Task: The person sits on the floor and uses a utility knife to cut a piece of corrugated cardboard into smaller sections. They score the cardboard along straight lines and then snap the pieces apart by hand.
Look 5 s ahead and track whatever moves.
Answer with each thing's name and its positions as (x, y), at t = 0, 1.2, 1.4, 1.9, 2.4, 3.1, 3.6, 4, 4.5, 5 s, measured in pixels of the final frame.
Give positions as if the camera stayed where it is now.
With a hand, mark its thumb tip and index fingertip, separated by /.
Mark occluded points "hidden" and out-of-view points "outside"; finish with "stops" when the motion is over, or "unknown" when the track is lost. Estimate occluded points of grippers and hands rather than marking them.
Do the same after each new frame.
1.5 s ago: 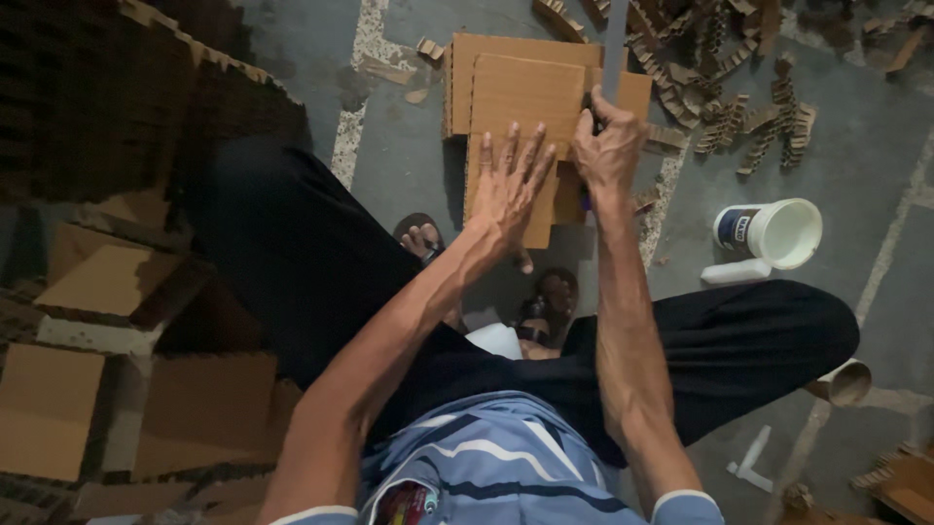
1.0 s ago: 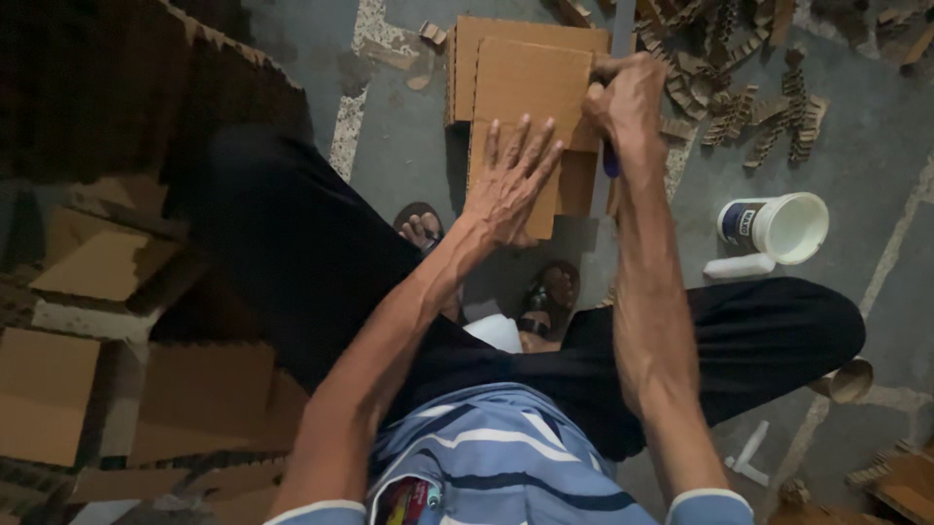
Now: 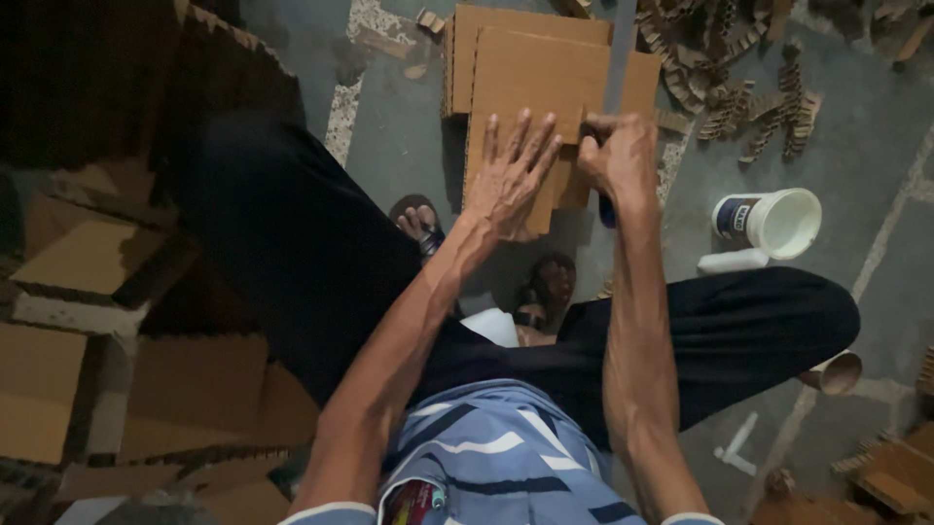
black and blue utility knife: (603, 178) (636, 156) (631, 166) (614, 181) (622, 175) (614, 114) (581, 111) (590, 125) (591, 178) (649, 182)
long steel ruler: (614, 80) (612, 67) (610, 69) (601, 77) (608, 72) (599, 47) (617, 50) (622, 41) (626, 83) (650, 112)
left hand: (524, 228)/(554, 137) (527, 245)/(556, 139) (522, 234)/(557, 138) (528, 233)/(561, 136) (527, 227)/(561, 135) (532, 240)/(561, 140) (526, 243)/(558, 141) (526, 208)/(554, 140) (521, 227)/(550, 136) (524, 178)/(456, 138)
right hand: (590, 136)/(588, 114) (602, 131)/(594, 125) (605, 134)/(605, 138) (602, 140)/(597, 126) (608, 140)/(616, 138) (615, 90)/(615, 60) (585, 94)/(597, 61) (585, 91)/(590, 81) (570, 149)/(569, 124) (597, 181)/(623, 167)

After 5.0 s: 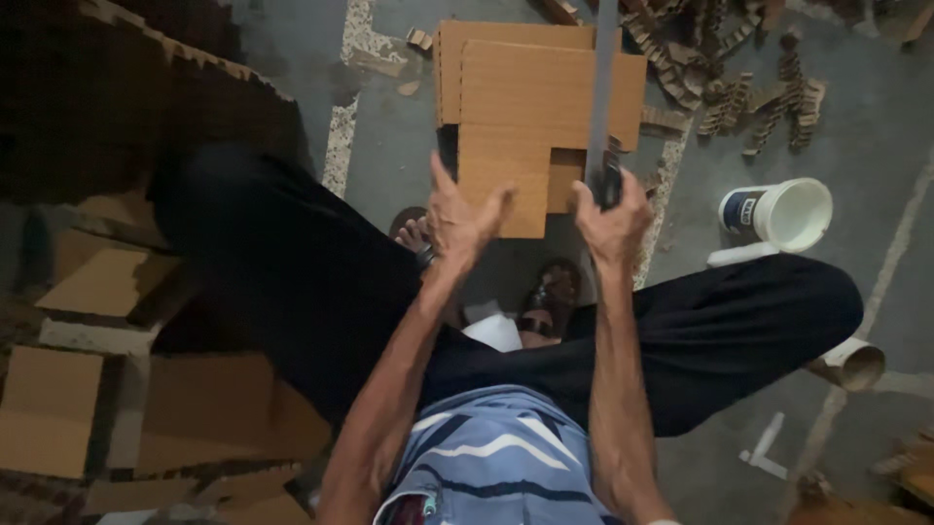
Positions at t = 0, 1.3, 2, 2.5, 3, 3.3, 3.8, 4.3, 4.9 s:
L-shaped corrugated cardboard piece: (517, 124) (528, 246) (530, 264) (535, 286) (552, 275) (577, 265) (564, 297) (610, 283) (608, 289)
black and blue utility knife: (610, 178) (697, 243) stops
long steel ruler: (598, 109) (638, 141) stops
left hand: (513, 184)/(447, 149) (525, 223)/(471, 149) (535, 252)/(508, 192) (543, 260)/(528, 200) (564, 266)/(534, 208) (587, 279)/(543, 217) (587, 299)/(563, 234) (552, 336)/(547, 257) (582, 370)/(562, 343)
right hand: (587, 183)/(614, 168) (676, 283)/(657, 255) (599, 305)/(621, 267) (578, 338)/(575, 315) (710, 251)/(642, 216) (650, 266)/(661, 203) (662, 253)/(626, 225) (605, 318)/(612, 277) (569, 335)/(586, 301)

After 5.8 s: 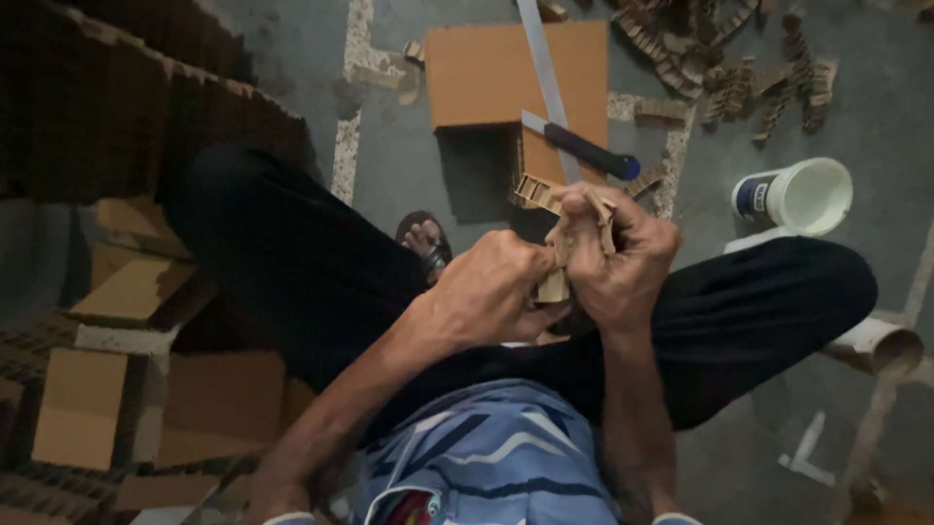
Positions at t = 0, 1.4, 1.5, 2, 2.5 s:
L-shaped corrugated cardboard piece: (560, 248) (559, 261) (562, 261) (581, 222) (559, 245)
left hand: (563, 309)/(549, 282) (558, 300)/(536, 275) (557, 299)/(540, 273) (568, 290)/(565, 260) (545, 288)/(558, 250)
right hand: (568, 196)/(562, 197) (579, 238)/(580, 239) (578, 237)/(577, 239) (617, 201)/(610, 187) (593, 260)/(609, 209)

